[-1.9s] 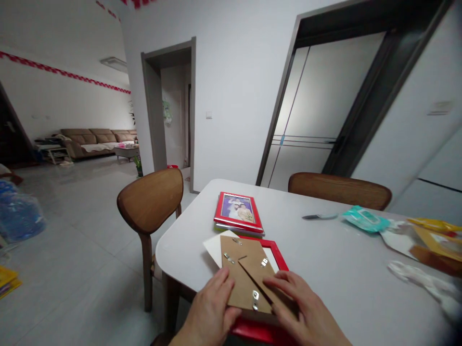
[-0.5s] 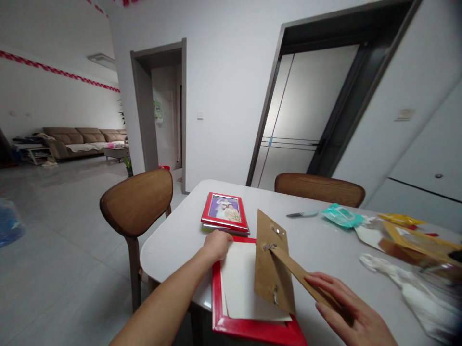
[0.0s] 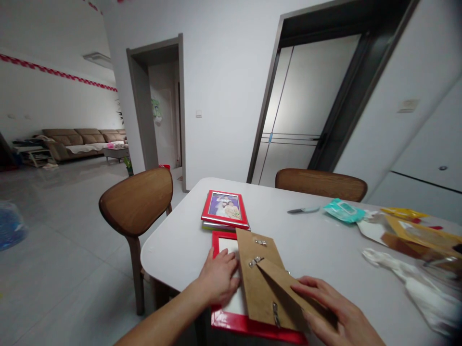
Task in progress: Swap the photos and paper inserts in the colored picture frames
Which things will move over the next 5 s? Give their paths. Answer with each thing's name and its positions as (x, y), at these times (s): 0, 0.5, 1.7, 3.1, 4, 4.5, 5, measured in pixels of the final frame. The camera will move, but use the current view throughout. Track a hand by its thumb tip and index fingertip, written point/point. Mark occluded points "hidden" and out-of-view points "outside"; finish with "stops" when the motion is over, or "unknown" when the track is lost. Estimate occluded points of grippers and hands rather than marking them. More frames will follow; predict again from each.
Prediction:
red picture frame: (247, 286) (239, 276) (237, 278) (234, 273) (232, 277) (237, 278) (292, 265)
brown backing board with stand: (267, 279) (240, 272) (239, 274) (237, 271) (237, 276) (238, 274) (278, 258)
left hand: (238, 278)/(241, 262) (241, 329)/(234, 284) (233, 328)/(222, 280) (235, 330)/(223, 276) (230, 334)/(219, 304) (240, 340)/(235, 299) (297, 323)/(276, 294)
right hand: (303, 308)/(288, 289) (263, 298)/(255, 281) (256, 270)/(251, 271) (216, 259)/(217, 268) (229, 238)/(230, 242) (248, 238)/(247, 236) (269, 272)/(251, 256)

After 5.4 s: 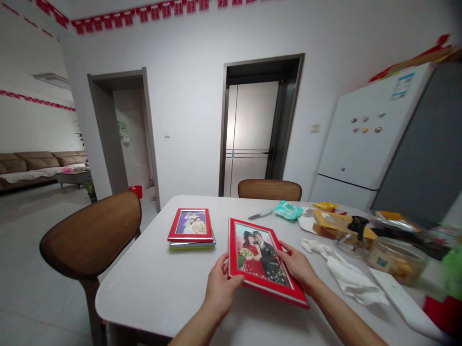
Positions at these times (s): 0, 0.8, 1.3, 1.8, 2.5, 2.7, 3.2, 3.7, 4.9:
red picture frame: (260, 258) (262, 263) (267, 266) stops
red picture frame: (192, 224) (192, 224) (198, 227) (193, 245) (194, 297) stops
left hand: (243, 275)/(233, 251) (196, 250)/(191, 233) (186, 259)/(187, 244) unknown
right hand: (274, 248)/(275, 239) (245, 243)/(244, 237) (219, 231)/(223, 228) (211, 275)/(212, 253) outside outside/(151, 338) (213, 293)/(210, 294) (206, 274)/(203, 272) (188, 295)/(184, 290)

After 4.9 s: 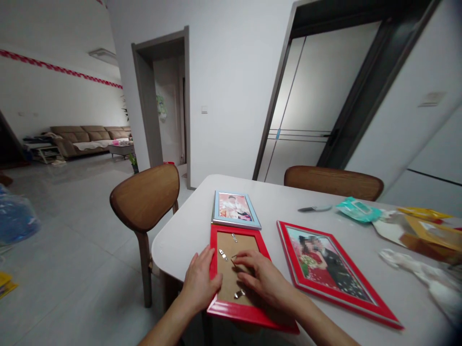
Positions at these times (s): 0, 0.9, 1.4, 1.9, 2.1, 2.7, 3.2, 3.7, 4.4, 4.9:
red picture frame: (245, 273) (245, 272) (269, 273) (248, 269) (246, 270) (254, 274) (255, 276) stops
brown backing board with stand: (243, 270) (244, 268) (263, 258) (191, 246) (191, 250) (182, 253) stops
purple wedding photo with cream paper insert: hidden hidden (247, 262) (247, 262) (247, 262) (247, 258) (217, 255) (216, 265) (216, 265) (211, 232)
right hand: (238, 271)/(232, 265) (248, 283)/(249, 271) (245, 255)/(244, 238) (273, 263)/(275, 254) (271, 264)/(269, 253) (273, 250)/(275, 231) (278, 260)/(273, 243) (275, 266)/(271, 263) (273, 267)/(269, 256) (236, 255)/(227, 247)

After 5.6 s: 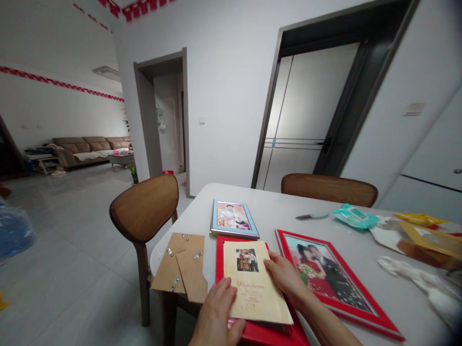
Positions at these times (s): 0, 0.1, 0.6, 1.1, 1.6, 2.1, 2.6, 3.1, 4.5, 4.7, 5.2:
red picture frame: (253, 290) (253, 290) (253, 290) (253, 290) (253, 290) (245, 280) (243, 278) (247, 281) stops
brown backing board with stand: (182, 265) (182, 265) (182, 265) (183, 262) (250, 283) (245, 277) (243, 274) (247, 279) stops
left hand: (237, 325)/(238, 291) (237, 324)/(240, 294) (230, 326)/(233, 293) (171, 292)/(178, 267) (257, 339)/(250, 293) (250, 338)/(241, 295) (247, 345)/(237, 318) (245, 345)/(238, 317) outside/(236, 316) outside/(236, 317) (248, 341)/(246, 304)
right hand: (265, 261)/(252, 250) (264, 259)/(252, 251) (262, 263)/(264, 262) (189, 288)/(190, 268) (278, 319)/(270, 295) (266, 310)/(258, 292) (255, 335)/(242, 315) (264, 274)/(260, 279) (236, 248)/(235, 250) (234, 244)/(237, 249) (256, 243)/(253, 245)

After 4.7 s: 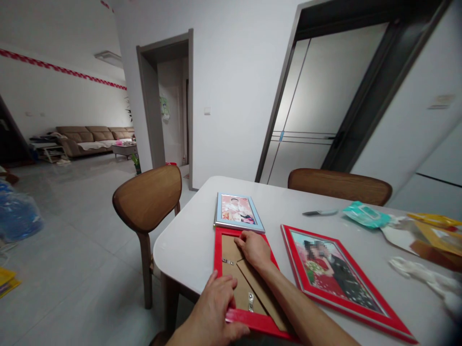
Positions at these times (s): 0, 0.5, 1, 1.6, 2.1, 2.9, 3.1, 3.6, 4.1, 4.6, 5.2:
red picture frame: (250, 280) (251, 277) (295, 254) (342, 264) (331, 263) (338, 269) stops
brown backing board with stand: (248, 276) (251, 275) (290, 251) hidden hidden hidden hidden hidden hidden hidden hidden
purple wedding photo with cream paper insert: hidden hidden hidden (342, 262) (329, 260) (336, 266) stops
light blue picture frame: (238, 210) (238, 210) (238, 210) (238, 210) (238, 210) (247, 229) (240, 264) (242, 280) stops
brown backing board with stand: hidden hidden hidden hidden hidden hidden (245, 259) (243, 277) stops
left hand: (247, 339)/(240, 310) (252, 334)/(250, 297) (298, 300)/(272, 261) (326, 281)/(306, 251) (261, 244)/(252, 223) (250, 230)/(246, 219) (236, 250)/(231, 231) (213, 275)/(209, 246) (213, 276)/(210, 249) stops
right hand: (238, 237)/(241, 242) (262, 237)/(258, 239) (283, 265)/(272, 256) (368, 263)/(361, 252) (322, 241)/(316, 232) (258, 262)/(261, 225) (244, 315)/(230, 268) (220, 328)/(209, 301) (264, 274)/(254, 265) (254, 267)/(245, 262) (227, 255)/(224, 252)

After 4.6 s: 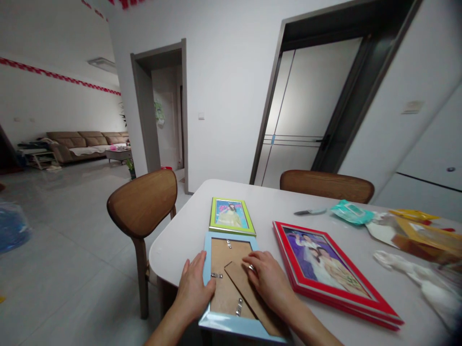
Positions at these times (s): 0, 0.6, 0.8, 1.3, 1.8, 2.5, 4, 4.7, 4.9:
brown backing board with stand: (238, 279) (238, 279) (238, 279) (238, 279) (237, 277) (190, 257) (170, 258) stops
pink photo with cream paper insert: (234, 210) (234, 210) (234, 210) (234, 210) (234, 210) (234, 210) (207, 270) (203, 254) (206, 246)
left hand: (209, 280)/(205, 253) (208, 282)/(206, 254) (208, 282)/(206, 254) (209, 281)/(206, 254) (210, 279)/(208, 255) (177, 249)/(175, 256) (177, 277)/(172, 257) (191, 282)/(202, 259) (193, 260)/(198, 253)
right hand: (248, 267)/(240, 263) (222, 257)/(219, 254) (229, 246)/(227, 245) (239, 285)/(228, 274) (244, 294)/(238, 274) (252, 267)/(251, 254) (269, 275)/(266, 261) (236, 272)/(230, 261) (231, 257)/(224, 254)

